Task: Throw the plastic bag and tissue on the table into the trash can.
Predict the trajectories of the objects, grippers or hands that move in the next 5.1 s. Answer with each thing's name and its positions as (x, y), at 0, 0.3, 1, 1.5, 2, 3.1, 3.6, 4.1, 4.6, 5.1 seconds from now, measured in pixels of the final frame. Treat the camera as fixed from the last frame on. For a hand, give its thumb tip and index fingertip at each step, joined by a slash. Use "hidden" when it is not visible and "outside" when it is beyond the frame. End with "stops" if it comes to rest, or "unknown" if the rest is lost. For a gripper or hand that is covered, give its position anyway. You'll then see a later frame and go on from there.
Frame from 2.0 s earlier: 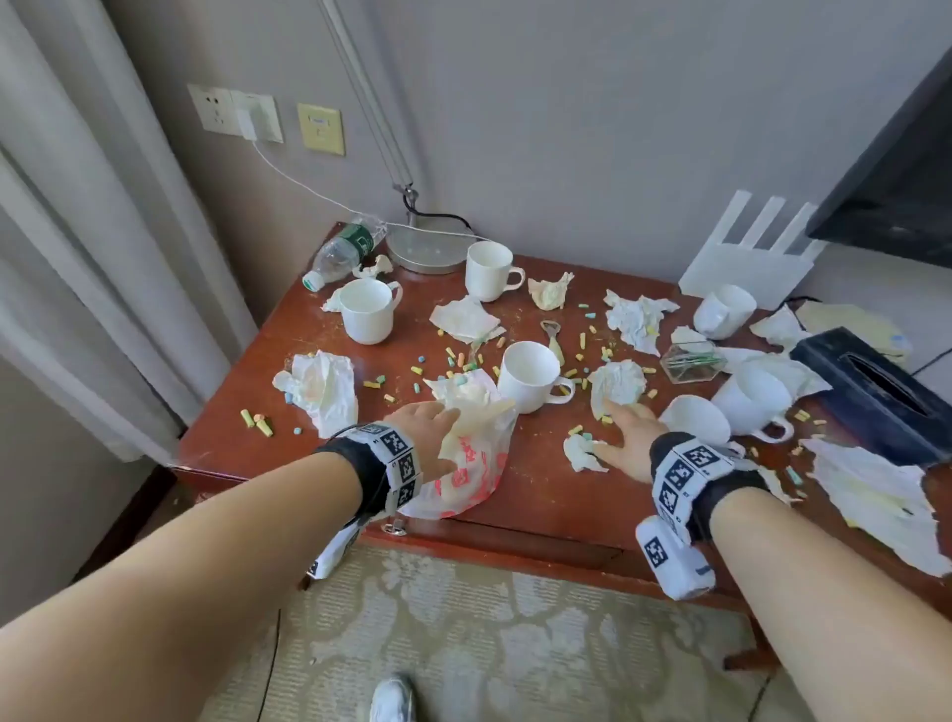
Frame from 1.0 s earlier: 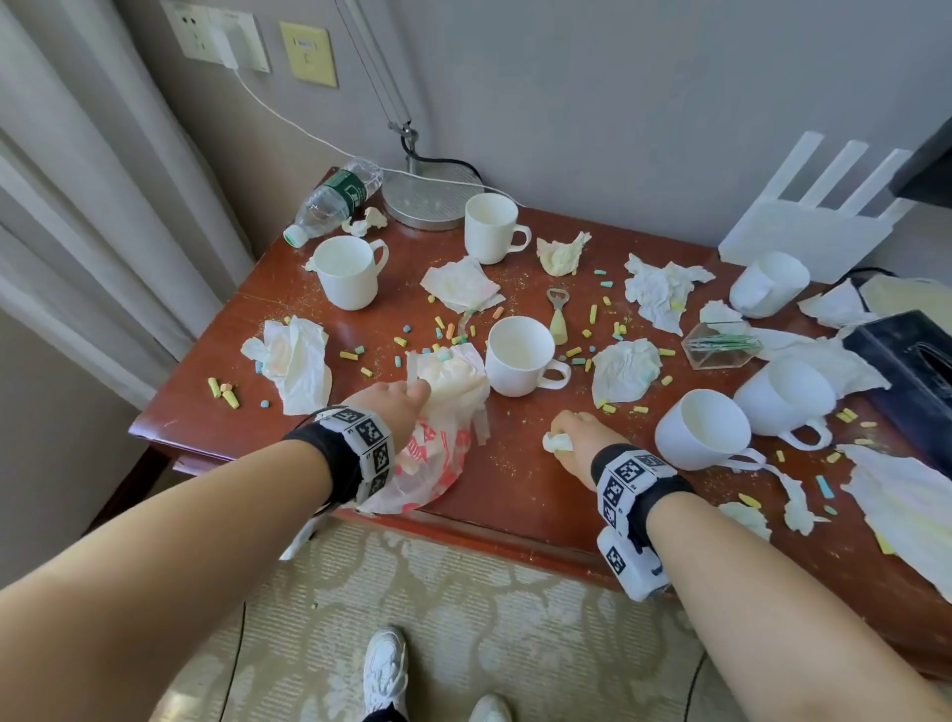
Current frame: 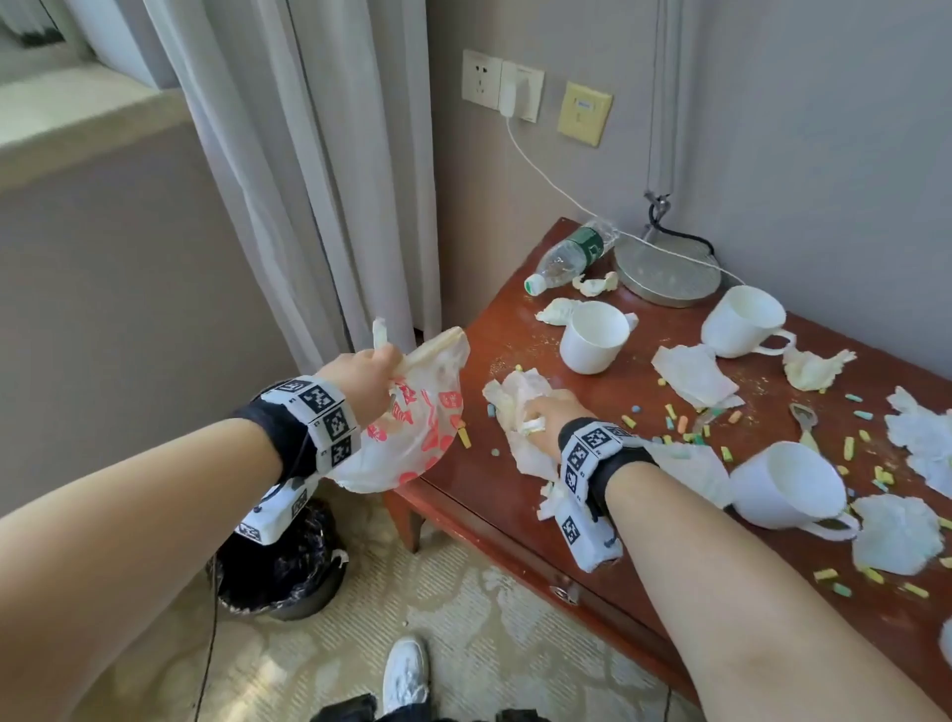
plastic bag with red print: (414, 421) (424, 401) (442, 426) (245, 501) (150, 461) (223, 539) hidden hidden hidden hidden
small tissue wad: (531, 426) (577, 379) (618, 375) (401, 402) (245, 398) (264, 518) hidden hidden hidden hidden
large crumpled white tissue: (519, 412) (556, 389) (576, 381) (379, 404) (270, 408) (289, 542) (283, 548) stops
small torn tissue piece: (550, 503) (550, 503) (550, 503) (550, 503) (550, 503) (550, 503) (550, 503) (550, 503) (550, 503) (575, 495)
left hand: (387, 382)/(389, 338) (397, 363)/(405, 333) (410, 378)/(413, 356) (199, 456)/(194, 434) (114, 445)/(109, 396) (193, 537)/(193, 510) (187, 522)/(187, 492) (215, 420)/(225, 369) (535, 485)/(557, 425) (546, 494)/(587, 490)
right hand: (532, 431)/(526, 410) (575, 384)/(572, 375) (611, 381)/(604, 349) (389, 411)/(379, 374) (232, 405)/(239, 382) (256, 520)/(258, 509) (250, 517)/(258, 489) (264, 436)/(277, 397) (656, 508)/(667, 460) (669, 489)/(677, 434)

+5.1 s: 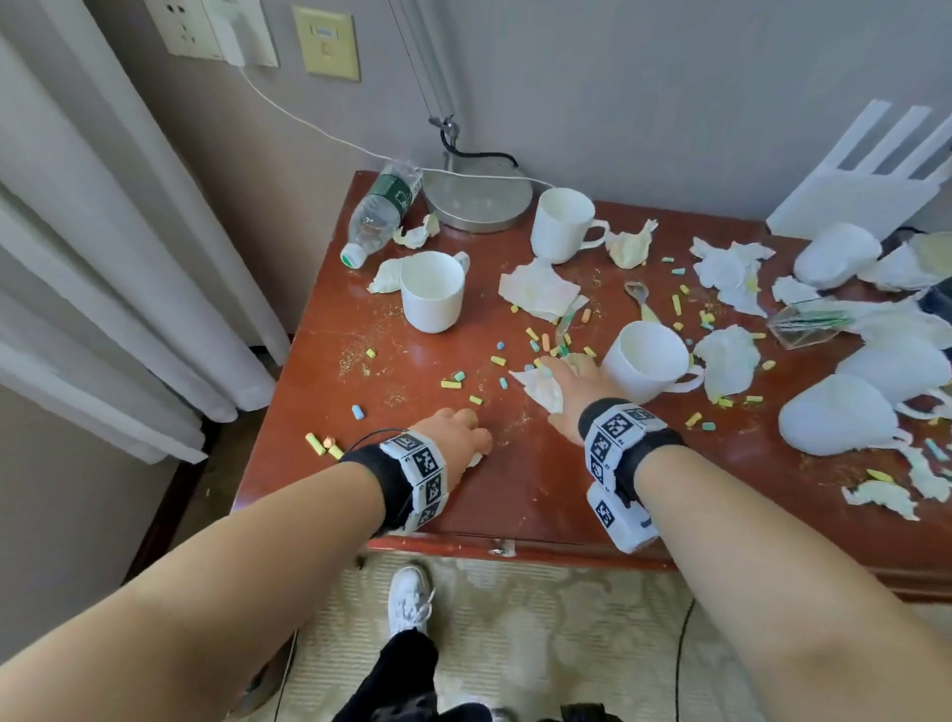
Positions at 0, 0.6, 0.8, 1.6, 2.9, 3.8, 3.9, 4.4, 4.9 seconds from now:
folded white tissue: (540, 387) (532, 376) (532, 378) (529, 342) (154, 627) (195, 658) stops
small cream tissue scrap: (387, 277) (387, 277) (410, 259) (361, 302) outside (109, 661) (119, 661) hidden hidden
left hand: (446, 472)/(484, 447) (369, 295)/(381, 276) (371, 303)/(405, 255) (332, 300)/(351, 292) outside (107, 684)/(111, 660) (110, 678)/(113, 654) (13, 589)/(29, 549) (53, 377)/(89, 340)
right hand: (554, 411)/(543, 356) (544, 382)/(534, 363) (547, 379)/(534, 366) (533, 355)/(526, 334) (85, 657)/(97, 638) (171, 633)/(181, 613) (175, 629)/(182, 612) (103, 570)/(108, 558) (187, 390)/(193, 382)

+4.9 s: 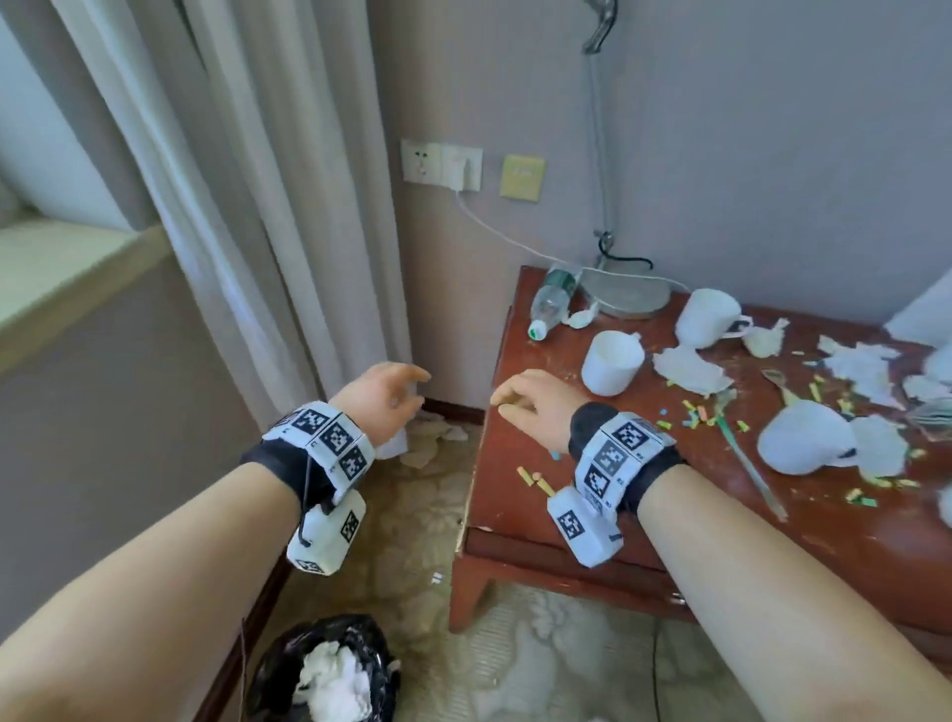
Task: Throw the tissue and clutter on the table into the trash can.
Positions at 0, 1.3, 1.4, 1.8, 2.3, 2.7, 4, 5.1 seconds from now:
small twisted tissue: (580, 316) hidden hidden (622, 281) hidden hidden hidden hidden
flat white tissue: (692, 369) (666, 378) (667, 382) (695, 332) (885, 382) (868, 437) (859, 368) (909, 422)
crumpled yellowish tissue: (765, 339) (765, 339) (765, 339) (765, 339) (765, 339) (776, 338) (722, 346) (714, 455)
rounded crumpled white tissue: (875, 445) (875, 445) (875, 445) (875, 445) (875, 445) (862, 460) (852, 376) (905, 432)
green toothbrush in clear wrapper: (747, 459) (747, 459) (747, 459) (747, 459) (747, 459) (747, 459) (747, 459) (765, 450)
left hand: (418, 393)/(428, 372) (588, 320)/(588, 315) (585, 317)/(583, 318) (614, 281)/(611, 284) (774, 304)/(771, 301) (781, 341)/(800, 312) (763, 327)/(762, 323) (740, 446)/(729, 445)
right hand: (501, 411)/(492, 408) (684, 379)/(672, 369) (683, 377)/(672, 372) (704, 324)/(697, 321) (886, 373)/(906, 384) (881, 422)/(872, 417) (874, 353)/(859, 341) (928, 409)/(908, 394)

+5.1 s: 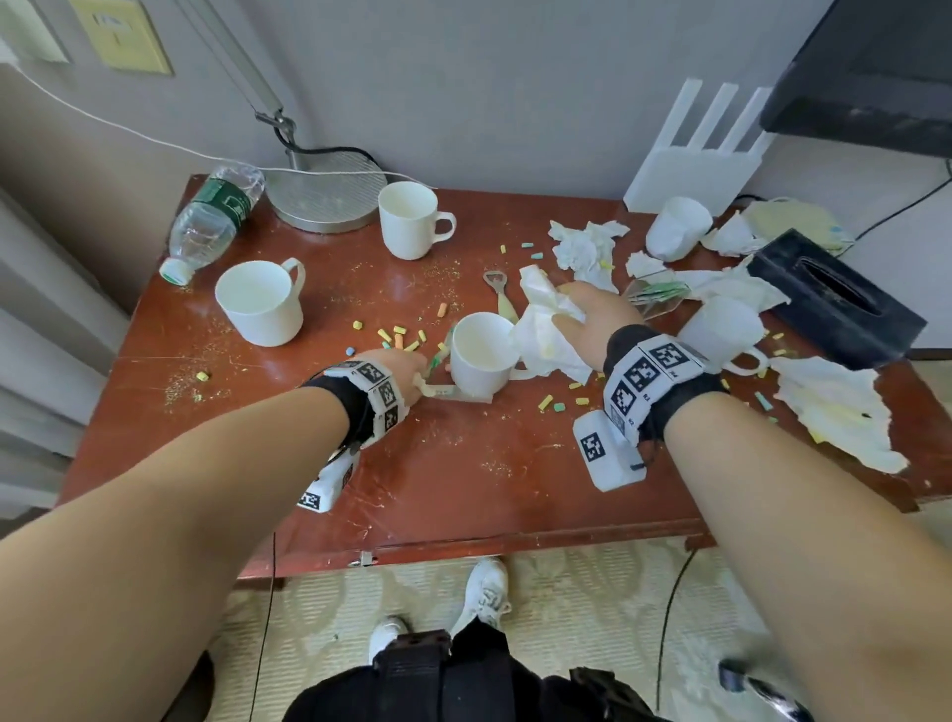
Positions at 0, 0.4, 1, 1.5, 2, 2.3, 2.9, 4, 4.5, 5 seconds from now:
flat white tissue: (546, 330) (450, 342) (68, 616) outside outside outside outside hidden hidden hidden
crumpled yellowish tissue: (421, 386) (351, 379) (4, 640) outside outside outside hidden hidden hidden hidden
rounded crumpled white tissue: (549, 341) (456, 350) (94, 613) outside outside outside outside hidden hidden hidden
green toothbrush in clear wrapper: (442, 380) (380, 360) (38, 641) outside outside outside outside hidden hidden hidden
ragged tissue scrap: (711, 454) (711, 454) (711, 454) (711, 454) (711, 454) (711, 454) (711, 454) (711, 454) (711, 454) (737, 454)
narrow tissue scrap: hidden hidden hidden hidden hidden hidden hidden (837, 559) (832, 480) (829, 434)
left hand: (408, 383)/(409, 381) (344, 393)/(352, 368) outside outside outside outside outside (433, 508)/(429, 448) (641, 480)/(640, 441) (732, 473)/(729, 429)
right hand: (563, 312)/(559, 293) (477, 309)/(461, 294) (74, 554)/(57, 538) outside (22, 710)/(41, 697) (65, 704)/(77, 682) (37, 682)/(42, 668) (525, 540)/(505, 518) (734, 462)/(718, 446) (773, 434)/(746, 424)

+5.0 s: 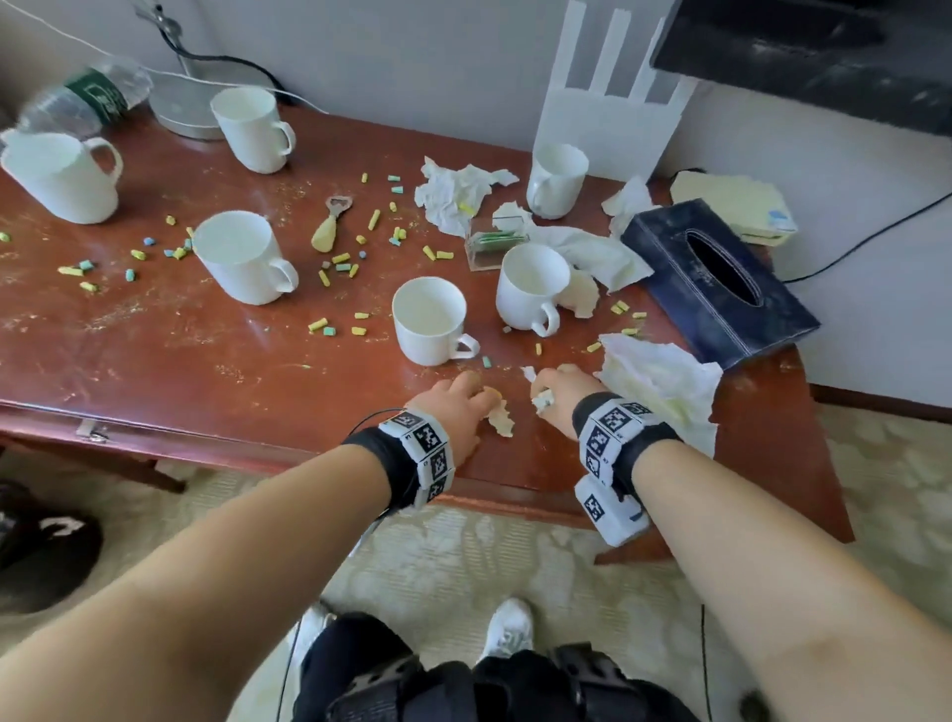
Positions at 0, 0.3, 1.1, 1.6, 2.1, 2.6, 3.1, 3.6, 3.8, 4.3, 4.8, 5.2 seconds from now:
ragged tissue scrap: (500, 418) (536, 410) (579, 392) hidden hidden hidden hidden hidden hidden hidden hidden hidden
narrow tissue scrap: (540, 395) (582, 388) hidden hidden hidden hidden hidden hidden hidden hidden hidden hidden
large stained tissue sheet: (665, 384) (665, 384) (655, 403) (653, 417) (650, 399) (522, 245) (506, 222) (471, 204) (402, 227) outside outside outside
long twisted white tissue: (588, 252) (588, 252) (588, 252) (588, 252) (588, 252) (576, 246) (585, 218) (584, 124) (523, 129) (82, 211) outside outside
left hand: (474, 434)/(499, 390) (520, 413)/(514, 376) (546, 398)/(549, 373) (662, 456)/(641, 403) (633, 394)/(672, 360) (514, 230)/(518, 191) (500, 198)/(507, 174) (459, 188)/(457, 162) (383, 203)/(381, 177) outside unknown
right hand: (548, 406)/(534, 392) (558, 395)/(551, 385) (652, 394)/(643, 334) (694, 344)/(683, 335) (727, 323)/(703, 310) (632, 252)/(636, 227) (630, 204)/(631, 206) (650, 97)/(642, 100) (602, 91)/(593, 86) (25, 199)/(56, 183) outside outside

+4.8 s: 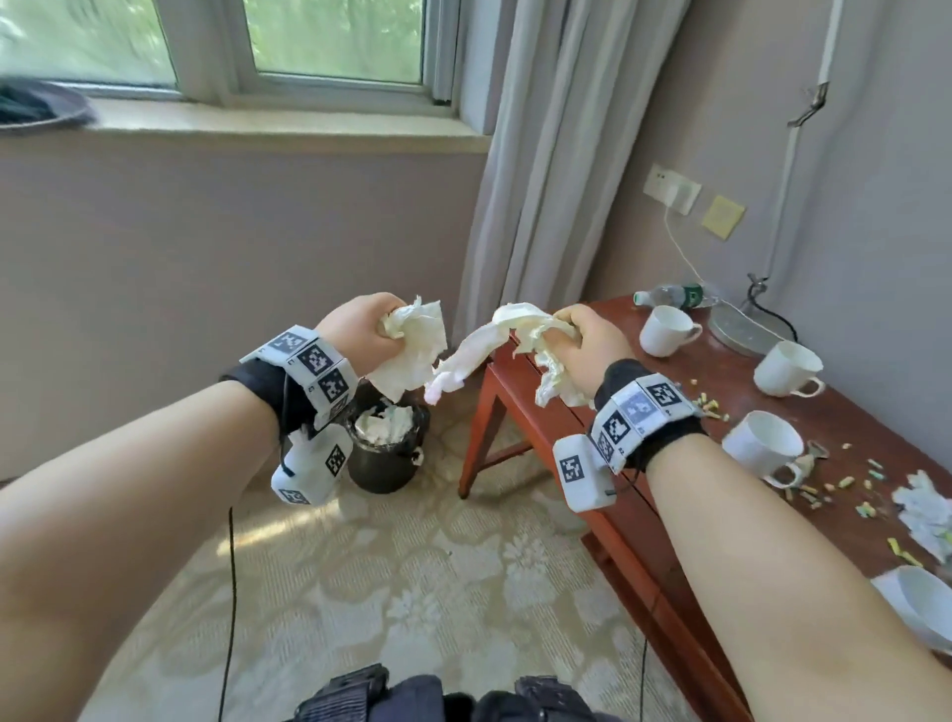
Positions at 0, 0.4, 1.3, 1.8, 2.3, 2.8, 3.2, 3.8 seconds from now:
large stained tissue sheet: (411, 347) (382, 267) (349, 259) (346, 335) (356, 371) (378, 394) (381, 405) (381, 405)
long twisted white tissue: (513, 330) (447, 268) (404, 306) (404, 391) (392, 420) (400, 431) stops
left hand: (400, 333)/(409, 318) (373, 257)/(379, 248) (341, 248)/(349, 245) (341, 324)/(345, 325) (352, 360)/(357, 361) (374, 382)/(370, 380) (375, 369)/(365, 364) (395, 272)/(402, 263)
right hand: (549, 326)/(548, 327) (469, 251)/(467, 256) (405, 274)/(406, 277) (402, 354)/(403, 362) (389, 378)/(401, 382) (407, 380)/(410, 387) (412, 378)/(415, 383) (431, 293)/(432, 295)

